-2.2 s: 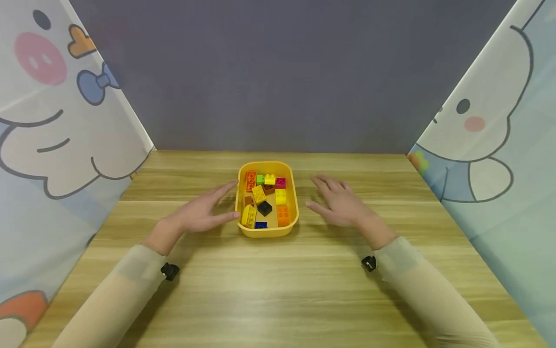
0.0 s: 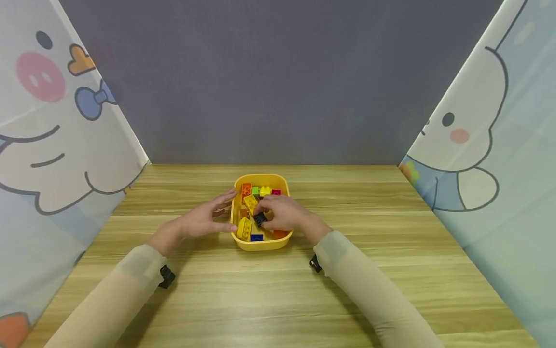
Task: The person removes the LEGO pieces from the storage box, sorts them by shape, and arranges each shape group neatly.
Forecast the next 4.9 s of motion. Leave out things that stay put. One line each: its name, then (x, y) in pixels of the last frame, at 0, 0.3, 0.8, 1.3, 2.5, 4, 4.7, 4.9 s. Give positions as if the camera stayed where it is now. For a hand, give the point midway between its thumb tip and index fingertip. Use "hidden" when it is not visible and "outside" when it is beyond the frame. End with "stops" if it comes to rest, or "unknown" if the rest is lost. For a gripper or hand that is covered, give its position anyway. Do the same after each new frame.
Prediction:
black square LEGO brick: (260, 218) (260, 218) (260, 219) (258, 216) (314, 200) (307, 203) stops
right hand: (256, 224) (256, 224) (255, 224) (254, 220) (312, 203) (304, 206) (304, 198) (298, 195)

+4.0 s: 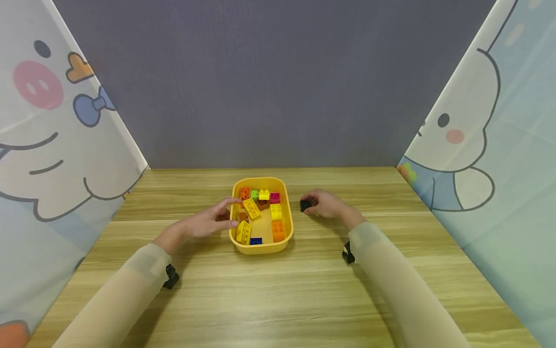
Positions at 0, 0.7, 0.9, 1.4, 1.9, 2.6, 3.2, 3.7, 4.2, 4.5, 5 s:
right hand: (303, 208) (303, 200) (297, 198) (258, 210) (243, 223) (246, 225) (247, 222) (245, 217) stops

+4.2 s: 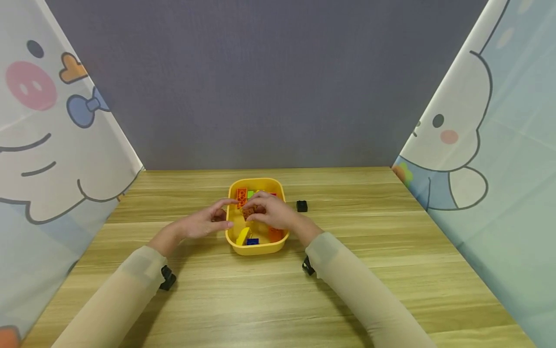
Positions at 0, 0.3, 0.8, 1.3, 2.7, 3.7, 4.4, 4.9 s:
brown square LEGO brick: (248, 213) (247, 212) (248, 212) (253, 204) (318, 203) stops
right hand: (241, 217) (242, 219) (243, 217) (249, 209) (319, 205) (319, 207) (315, 194) (282, 198)

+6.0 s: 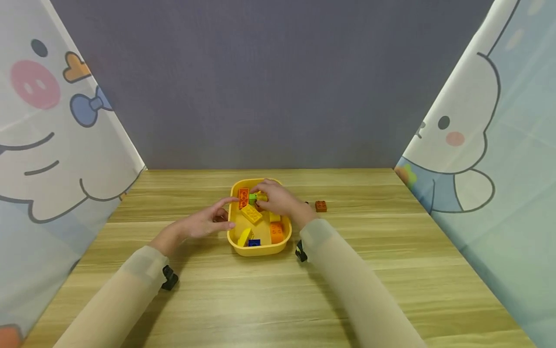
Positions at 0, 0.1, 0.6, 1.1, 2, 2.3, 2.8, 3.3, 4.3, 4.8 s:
lime green square LEGO brick: (253, 198) (253, 198) (252, 200) (254, 208) (256, 195) (256, 195) (256, 196) (271, 188) (335, 195) (339, 203)
right hand: (251, 200) (249, 201) (249, 203) (249, 213) (249, 199) (249, 199) (250, 199) (265, 191) (335, 198) (340, 206)

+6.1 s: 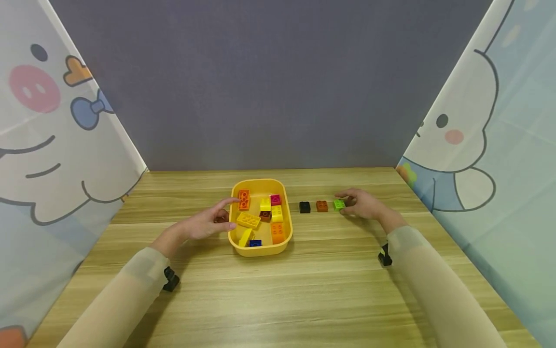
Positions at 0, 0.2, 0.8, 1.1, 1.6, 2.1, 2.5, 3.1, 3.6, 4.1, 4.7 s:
brown square LEGO brick: (265, 216) (265, 216) (265, 216) (265, 216) (265, 216) (265, 213) (266, 211) (264, 210) (265, 202) (298, 192) (344, 192)
right hand: (340, 204) (335, 197) (284, 202) (265, 215) (257, 222) (261, 221) (261, 218) (260, 216) (259, 205) (294, 194) (344, 194)

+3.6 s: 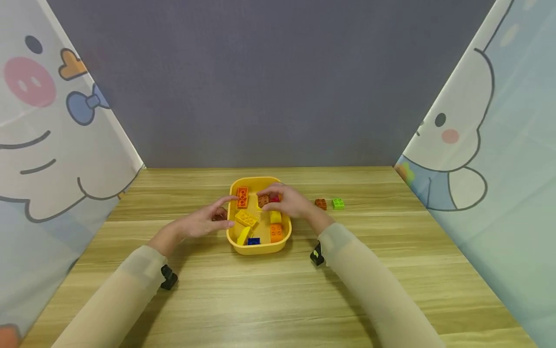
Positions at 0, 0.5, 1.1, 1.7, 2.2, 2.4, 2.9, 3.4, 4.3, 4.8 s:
brown square LEGO brick: (263, 200) (297, 191) (343, 191) (354, 199) (356, 203) stops
right hand: (257, 203) (293, 193) (343, 193) (356, 200) (358, 204) (358, 204) (359, 201) (326, 192) (251, 239) (245, 247)

